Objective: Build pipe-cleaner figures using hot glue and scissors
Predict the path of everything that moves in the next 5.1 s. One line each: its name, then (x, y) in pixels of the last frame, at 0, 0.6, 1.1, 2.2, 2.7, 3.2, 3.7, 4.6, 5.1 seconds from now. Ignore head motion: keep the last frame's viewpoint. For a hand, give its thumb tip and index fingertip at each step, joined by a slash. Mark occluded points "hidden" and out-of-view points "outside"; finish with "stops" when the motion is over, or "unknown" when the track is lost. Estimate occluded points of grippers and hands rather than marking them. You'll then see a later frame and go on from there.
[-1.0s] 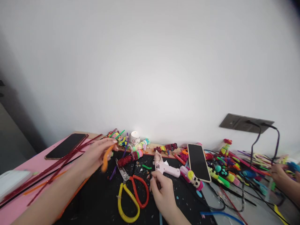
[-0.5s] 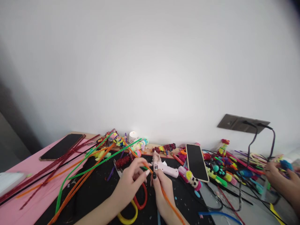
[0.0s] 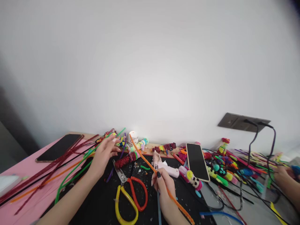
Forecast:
orange pipe cleaner: (157, 175) (174, 195) (176, 195) (181, 187) (172, 184) (171, 173) (175, 177) (182, 182) (185, 187)
left hand: (117, 139)/(117, 136) (141, 168)/(144, 176) (138, 167)/(133, 180) (143, 182)/(137, 198) (137, 219)/outside (145, 199)/(135, 206) (142, 188)/(140, 192) (142, 186)/(145, 187) (141, 186)/(146, 183)
right hand: (157, 174)/(152, 182) (143, 186)/(146, 191) (144, 185)/(145, 188) (146, 181)/(149, 196) (136, 196)/(143, 208) (146, 182)/(150, 193) (149, 177)/(151, 191) (153, 176)/(154, 189) (149, 180)/(152, 194)

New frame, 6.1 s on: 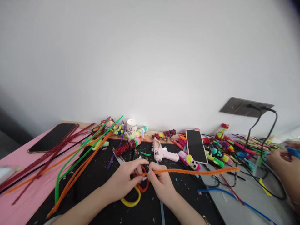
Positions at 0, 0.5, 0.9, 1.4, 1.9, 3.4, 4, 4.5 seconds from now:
orange pipe cleaner: (187, 173) (176, 170) (175, 168) (176, 168) (177, 170) (171, 168) (171, 169) (169, 176)
left hand: (143, 176)/(149, 165) (140, 160)/(138, 145) (141, 161)/(140, 149) (141, 161)/(139, 148) (140, 162)/(138, 148) (142, 166)/(140, 146) (142, 164)/(141, 147) (141, 162)/(139, 148)
right hand: (148, 168)/(149, 180) (152, 163)/(154, 172) (151, 163)/(153, 172) (150, 163)/(153, 172) (150, 163)/(153, 172) (147, 164)/(149, 172) (145, 167)/(146, 176) (142, 172)/(143, 177)

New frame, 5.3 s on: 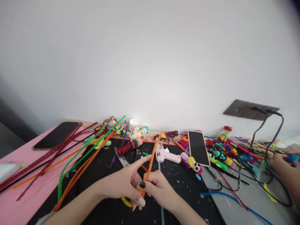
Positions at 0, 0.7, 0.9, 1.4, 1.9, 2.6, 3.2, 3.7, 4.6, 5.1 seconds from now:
orange pipe cleaner: (150, 167) (163, 160) (161, 159) (161, 160) (171, 163) (172, 164) (175, 167) (172, 169) (177, 184) (178, 185)
left hand: (143, 208)/(149, 157) (146, 173)/(147, 173) (146, 178)/(141, 179) (147, 177)/(140, 183) (146, 176)/(140, 184) (145, 171)/(143, 177) (144, 164)/(143, 176) (136, 153)/(137, 164) (142, 166)/(147, 169) (141, 164)/(144, 169)
right hand: (142, 182)/(144, 197) (154, 163)/(156, 176) (152, 165)/(154, 177) (151, 165)/(154, 178) (150, 167)/(154, 181) (153, 164)/(154, 176) (151, 165)/(149, 174) (153, 167)/(151, 175) (150, 170)/(151, 174) (148, 170)/(150, 175)

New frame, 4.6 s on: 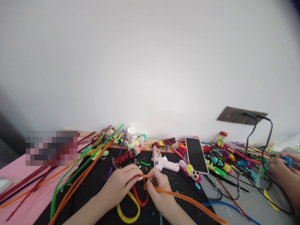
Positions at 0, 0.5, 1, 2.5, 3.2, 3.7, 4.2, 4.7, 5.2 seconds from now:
orange pipe cleaner: (174, 194) (175, 195) (175, 195) (175, 193) (176, 194) (172, 193) (142, 188) (157, 188) (156, 182)
pale pink hot glue gun: (162, 163) (162, 163) (162, 163) (162, 163) (162, 163) (162, 163) (160, 162) (168, 155) (173, 154)
left hand: (139, 176)/(144, 179) (139, 174)/(141, 179) (140, 170)/(141, 174) (140, 173)/(143, 176) (141, 174)/(143, 177) (139, 171)/(140, 177) (132, 161)/(132, 165) (132, 165)/(128, 172) (127, 163)/(123, 169)
right hand: (147, 180)/(149, 185) (146, 181)/(148, 186) (147, 179)/(149, 184) (150, 174)/(151, 181) (150, 174)/(151, 181) (147, 178)/(148, 178) (172, 172)/(164, 156) (170, 162)/(169, 151) (170, 159)/(168, 159)

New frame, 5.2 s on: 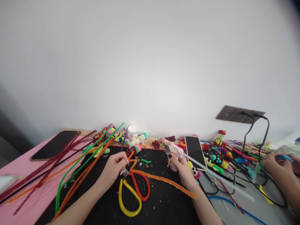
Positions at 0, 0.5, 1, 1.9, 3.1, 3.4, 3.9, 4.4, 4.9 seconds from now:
orange pipe cleaner: (157, 178) (155, 193) (153, 193) (153, 193) (152, 193) (151, 193) (148, 194) (148, 194) (146, 193)
pale pink hot glue gun: (173, 152) (163, 164) stops
left hand: (129, 160)/(125, 166) (135, 167)/(131, 173) (137, 168)/(133, 174) (137, 169)/(133, 174) (135, 167)/(131, 172) stops
right hand: (170, 156)/(168, 156) (161, 166)/(159, 173) (158, 168)/(159, 175) (157, 168)/(160, 178) (159, 168)/(161, 176) (158, 168)/(159, 176) (159, 168)/(161, 176) (160, 168)/(162, 176) (162, 170)/(166, 173)

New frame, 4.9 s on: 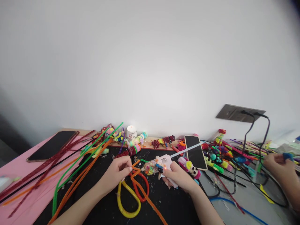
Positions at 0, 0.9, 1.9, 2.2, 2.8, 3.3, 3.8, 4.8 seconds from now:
orange pipe cleaner: (145, 194) (144, 196) (146, 195) (143, 195) (147, 192) (152, 186) (167, 188) (179, 186)
pale pink hot glue gun: (162, 166) (160, 166) (161, 165) (161, 166) (164, 157) (159, 160) stops
left hand: (133, 168)/(128, 172) (135, 171)/(130, 175) (133, 168)/(129, 172) (132, 167)/(128, 172) (130, 163)/(125, 169) (129, 158)/(124, 166) (142, 168)/(138, 177) (141, 170)/(139, 181)
right hand: (162, 170)/(166, 174) (158, 171)/(162, 180) (159, 170)/(164, 178) (159, 170)/(165, 176) (166, 163)/(161, 157) (163, 168)/(160, 153) (148, 176)/(145, 178) (152, 172)/(149, 180)

